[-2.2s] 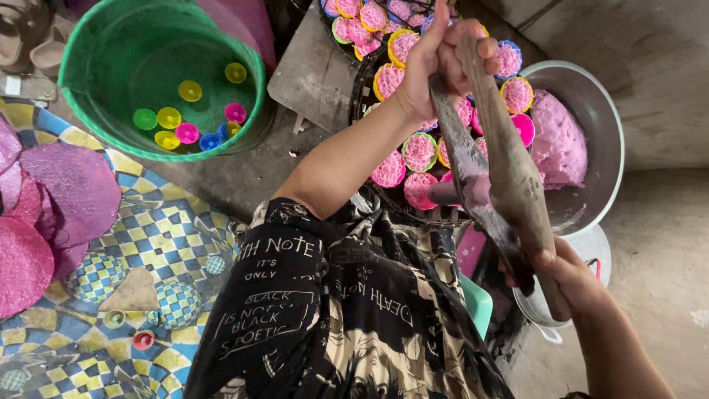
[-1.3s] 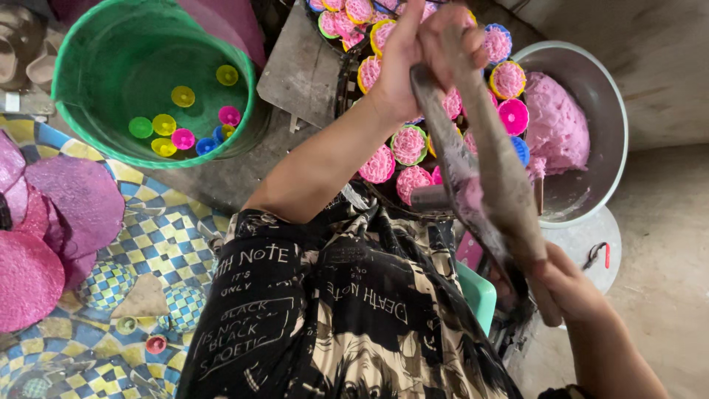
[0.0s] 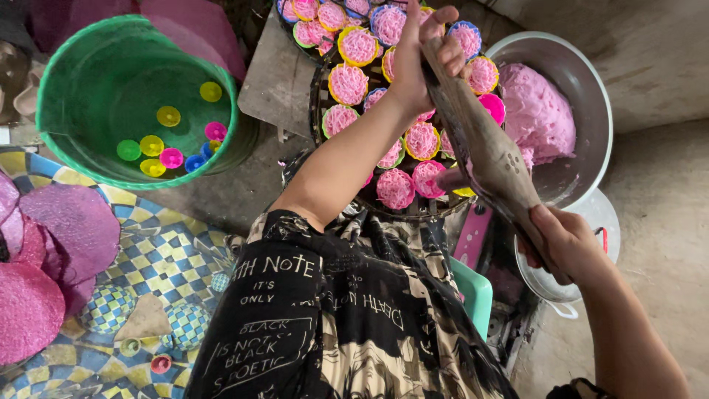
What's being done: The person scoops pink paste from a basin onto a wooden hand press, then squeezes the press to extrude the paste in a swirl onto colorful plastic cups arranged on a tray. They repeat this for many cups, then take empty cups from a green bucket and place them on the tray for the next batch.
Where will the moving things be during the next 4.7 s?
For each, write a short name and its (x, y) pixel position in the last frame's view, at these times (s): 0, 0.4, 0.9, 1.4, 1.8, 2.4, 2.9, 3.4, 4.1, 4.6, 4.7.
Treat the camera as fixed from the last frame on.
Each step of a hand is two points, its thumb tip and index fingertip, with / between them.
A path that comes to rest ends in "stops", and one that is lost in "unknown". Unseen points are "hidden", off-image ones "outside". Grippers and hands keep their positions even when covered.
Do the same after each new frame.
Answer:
wooden press half with metal barrel: (463, 172) (456, 165) (451, 178) (529, 125) (561, 196) (516, 122) (348, 40) (397, 16) (416, 60) (356, 111) (403, 106)
wooden press half with white plunger: (495, 166) (484, 157) (472, 171) (574, 96) (707, 261) (660, 184) (482, 73) (485, 79) (507, 118) (453, 189) (453, 193)
wooden-handled spatula: (529, 175) (529, 175) (529, 175) (579, 165) (596, 178) (636, 211) (523, 158) (554, 157) (514, 155) (569, 170) (610, 175)
left hand: (409, 4)/(455, 15) outside/(441, 8) outside/(444, 22) (520, 120)/(526, 97) (528, 185)/(528, 176) (556, 142)/(569, 126) (386, 62)/(384, 19) (417, 49)/(415, 15) (438, 90)/(444, 55) (402, 148)/(414, 114) (427, 141)/(442, 113)
right hand: (537, 207)/(521, 235) (520, 202)/(506, 216) (505, 224)/(486, 212) (542, 157)/(530, 164) (623, 223)/(706, 235) outside (501, 166)/(513, 160) (547, 166)/(542, 165) (507, 164)/(504, 159) (567, 187)/(560, 178) (602, 189)/(594, 175)

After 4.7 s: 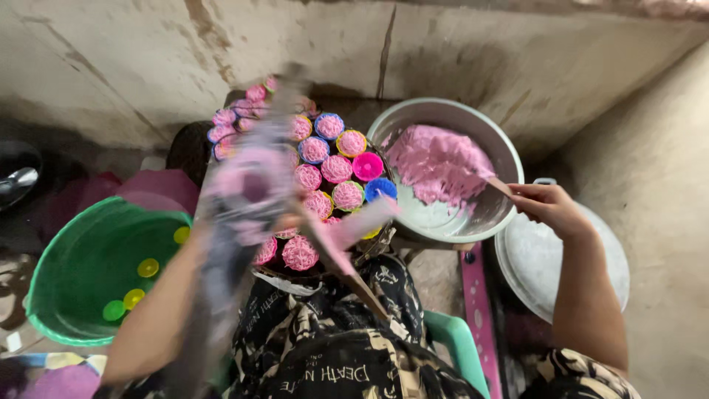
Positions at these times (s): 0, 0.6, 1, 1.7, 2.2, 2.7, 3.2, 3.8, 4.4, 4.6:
wooden press half with metal barrel: (250, 191) (435, 168) (450, 166) (447, 166) (441, 178) (422, 160) (442, 176) (441, 162) (440, 164) (424, 143)
wooden press half with white plunger: (332, 246) (426, 221) (430, 210) (431, 205) (415, 215) (430, 208) (422, 219) (459, 202) (450, 202) (431, 196)
wooden-handled spatula: (495, 183) (556, 162) (543, 150) (594, 137) (540, 169) (579, 163) (531, 163) (503, 168) (504, 164) (481, 187)
left hand: (286, 210)/(290, 185) (438, 158)/(442, 151) (446, 162)/(443, 156) (442, 165)/(441, 154) (431, 174)/(432, 162) (424, 158)/(426, 150) (437, 174)/(435, 164) (442, 157)/(441, 136) (438, 157)/(439, 146) (418, 144)/(416, 133)
right hand: (514, 198)/(504, 190) (580, 175)/(572, 152) (531, 160)/(512, 139) (592, 153)/(603, 130) (534, 176)/(526, 155) (583, 175)/(596, 159) (509, 173)/(528, 164) (520, 186)/(520, 171) (509, 182)/(526, 173) (485, 207)/(498, 193)

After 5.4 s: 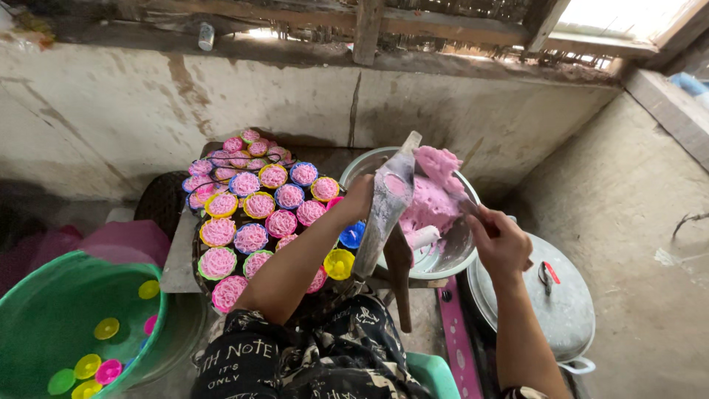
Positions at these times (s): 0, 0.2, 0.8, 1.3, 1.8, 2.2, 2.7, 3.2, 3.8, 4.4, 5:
wooden press half with metal barrel: (390, 194) (377, 184) (356, 183) (273, 213) (282, 252) (277, 296) (144, 348) (96, 360) (128, 348) (301, 247) (309, 270)
wooden press half with white plunger: (399, 246) (393, 242) (378, 239) (372, 265) (376, 240) (296, 274) (111, 393) outside outside (371, 225) (348, 227)
wooden-handled spatula: (465, 203) (441, 228) (483, 209) (455, 226) (425, 243) (402, 257) (402, 257) (402, 257) (402, 257) (402, 257) hidden
round woven tray of cups: (281, 237) (281, 237) (281, 237) (281, 237) (281, 237) (281, 237) (281, 237) (291, 253) (293, 248) (278, 242) (278, 242)
left hand: (388, 199)/(390, 188) (381, 185)/(379, 173) (367, 198)/(368, 182) (315, 245)/(317, 207) (287, 275)/(285, 258) (288, 315)/(283, 287) (174, 365)/(149, 329) (138, 351)/(117, 323) (177, 341)/(163, 315) (288, 250)/(295, 188) (235, 151)/(277, 128)
right hand: (467, 222)/(479, 212) (452, 247)/(459, 235) (500, 233)/(507, 223) (401, 268)/(370, 261) (349, 304)/(388, 227) (301, 349)/(304, 282) (382, 202)/(374, 213) (372, 217)/(365, 218) (370, 298)/(366, 295) (392, 291)/(339, 285) (409, 274)/(366, 304)

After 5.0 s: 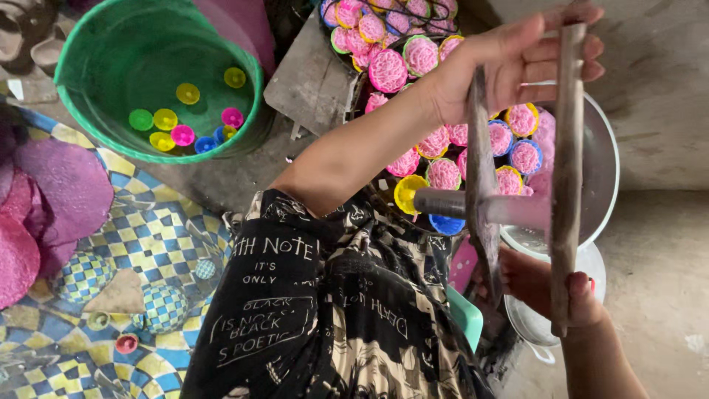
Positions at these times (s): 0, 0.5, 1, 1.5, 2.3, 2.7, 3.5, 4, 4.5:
wooden press half with metal barrel: (480, 205) (461, 206) (472, 204) (466, 198) (496, 220) (480, 221) (474, 209) (479, 230) (561, 233)
wooden press half with white plunger: (565, 199) (522, 202) (521, 201) (505, 198) (540, 221) (513, 215) (502, 209) (503, 230) (594, 233)
left hand: (527, 28)/(584, 20) (446, 22)/(502, 47) (456, 20)/(500, 51) (445, 14)/(486, 55) (484, 42)/(540, 49) (441, 48)/(492, 55) (441, 38)/(479, 64) (447, 50)/(507, 75) (363, 95)/(351, 77)
right hand: (591, 283)/(482, 249) (553, 278)/(491, 252) (544, 271)/(499, 259) (524, 271)/(498, 243) (574, 274)/(522, 279) (545, 264)/(515, 281) (527, 260)/(508, 261) (530, 285)/(503, 289) (573, 317)/(522, 283)

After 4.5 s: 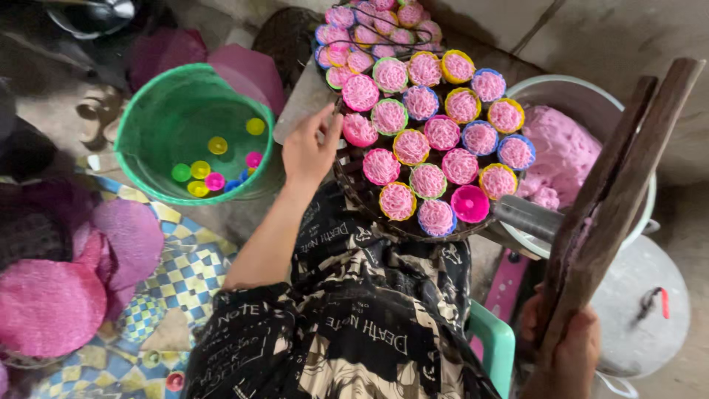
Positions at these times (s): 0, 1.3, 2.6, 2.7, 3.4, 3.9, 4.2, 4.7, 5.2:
wooden press half with metal barrel: (571, 227) (551, 202) (480, 134) (494, 142) (353, 18) (483, 162) (494, 250) (491, 269) (525, 225)
wooden press half with white plunger: (607, 222) (580, 204) (699, 237) outside (499, 125) (558, 225) (534, 269) (521, 272) (539, 246)
wooden-handled spatula: hidden (531, 215) (531, 215) (531, 215) (545, 213) (552, 201) (539, 210) (550, 204) (629, 237)
left hand: (342, 118)/(332, 105) (389, 145)/(383, 91) (490, 169)/(515, 131) (513, 169)/(543, 134) (391, 42)/(387, 29) (510, 200)/(514, 155) (509, 275)/(518, 226) (480, 271)/(501, 243) (516, 232)/(528, 208)
right hand: (597, 319)/(541, 288) (575, 273)/(536, 266) unknown

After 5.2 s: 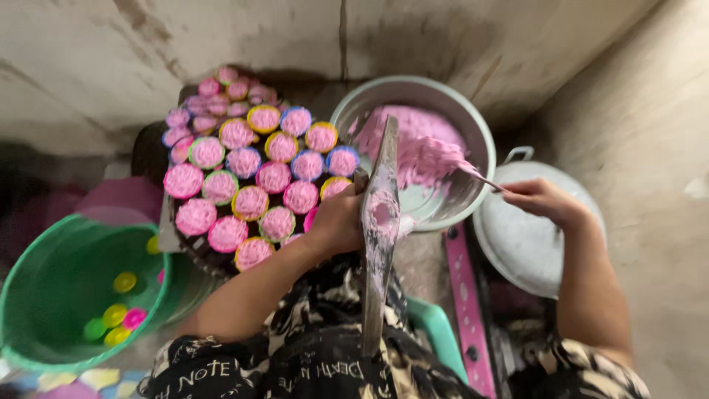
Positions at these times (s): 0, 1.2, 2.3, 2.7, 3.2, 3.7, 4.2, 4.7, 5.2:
wooden press half with metal barrel: (381, 216) (417, 162) (401, 160) (414, 185) (409, 166) (405, 176) (413, 142) (417, 136) (412, 129)
wooden press half with white plunger: (401, 227) (397, 209) (387, 205) (383, 226) (384, 214) (377, 223) (421, 197) (411, 186) (415, 176)
wooden-handled spatula: (482, 180) (530, 143) (532, 155) (469, 177) (528, 155) (457, 161) (445, 128) (468, 125) (461, 106)
left hand: (377, 226)/(376, 202) (408, 162)/(401, 152) (394, 153)/(390, 146) (406, 176)/(403, 162) (400, 158)/(395, 144) (396, 165)/(395, 152) (411, 135)/(411, 128) (401, 120)/(399, 116) (405, 123)/(401, 118)
right hand: (503, 196)/(496, 197) (551, 145)/(570, 128) (549, 167)/(564, 142) (475, 172)/(472, 163) (553, 166)/(564, 147) (466, 153)/(464, 148) (460, 154)/(461, 143) (478, 141)/(492, 129) (469, 128)/(480, 117)

